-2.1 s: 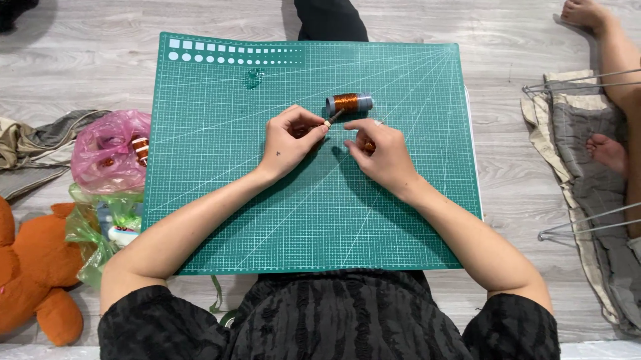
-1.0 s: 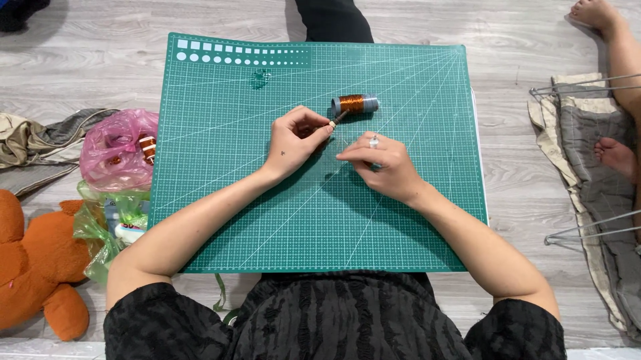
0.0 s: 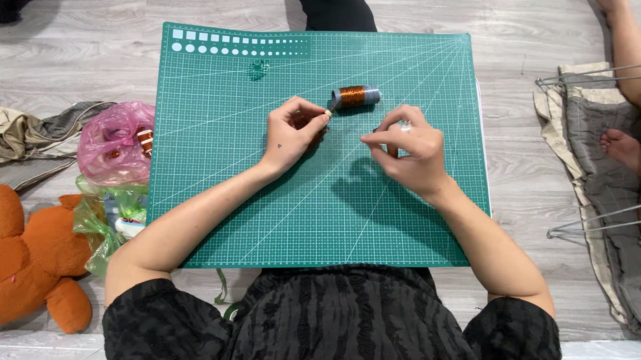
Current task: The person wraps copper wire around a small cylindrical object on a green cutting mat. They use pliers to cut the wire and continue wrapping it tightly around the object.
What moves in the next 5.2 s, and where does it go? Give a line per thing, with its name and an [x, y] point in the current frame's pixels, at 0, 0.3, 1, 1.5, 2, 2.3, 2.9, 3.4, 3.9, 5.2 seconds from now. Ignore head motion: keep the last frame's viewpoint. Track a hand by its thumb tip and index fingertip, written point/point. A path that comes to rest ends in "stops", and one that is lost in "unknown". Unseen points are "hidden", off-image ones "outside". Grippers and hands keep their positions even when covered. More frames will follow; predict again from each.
small copper wire coil: [378, 131] [369, 151] [376, 121] [376, 119] [374, 124] [381, 114] [378, 105] [364, 134] [357, 148] [382, 119]
right hand: [370, 138]/[365, 140] [380, 133]/[376, 117] [414, 112]/[396, 105] [463, 108]/[470, 106] [482, 91]/[503, 68] [499, 99]/[526, 90] [509, 96]/[504, 97] [489, 81]/[513, 67] [383, 120]/[382, 115] [371, 127]/[376, 111]

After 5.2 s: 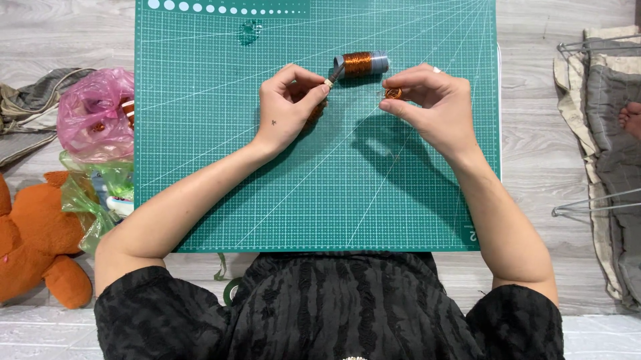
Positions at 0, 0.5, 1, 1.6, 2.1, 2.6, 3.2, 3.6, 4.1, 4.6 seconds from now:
small copper wire coil: [393, 94] [400, 84] [393, 86] [379, 104] [379, 104] [381, 109] [379, 115] [388, 98] [381, 96] [375, 101]
copper-wound motor armature with metal shaft: [312, 102] [311, 101] [311, 101] [310, 101] [310, 101] [309, 100] [303, 98] [315, 143] [313, 141] [307, 123]
left hand: [328, 85]/[323, 86] [327, 84]/[322, 86] [327, 84]/[321, 86] [327, 84]/[321, 86] [326, 84]/[321, 86] [326, 84]/[322, 85] [329, 95]/[325, 83] [347, 143]/[345, 143] [348, 149]/[343, 150] [328, 132]/[334, 131]
right hand: [380, 104]/[386, 85] [388, 91]/[395, 76] [388, 94]/[392, 78] [380, 108]/[372, 97] [379, 107]/[371, 100] [379, 113]/[370, 109] [379, 118]/[370, 111] [390, 99]/[381, 102] [384, 97]/[377, 94] [376, 102]/[371, 99]

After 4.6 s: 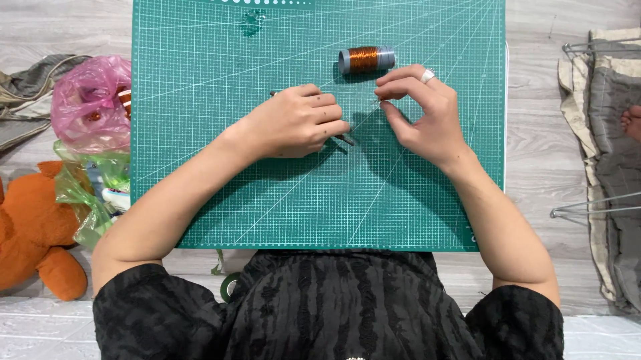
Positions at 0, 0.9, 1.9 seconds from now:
small copper wire coil: [383, 97] hidden [333, 100]
left hand: [333, 127]/[339, 126] [345, 127]/[360, 89] [346, 106]/[348, 99]
right hand: [384, 98]/[378, 95] [373, 107]/[368, 106] [372, 118]/[370, 127]

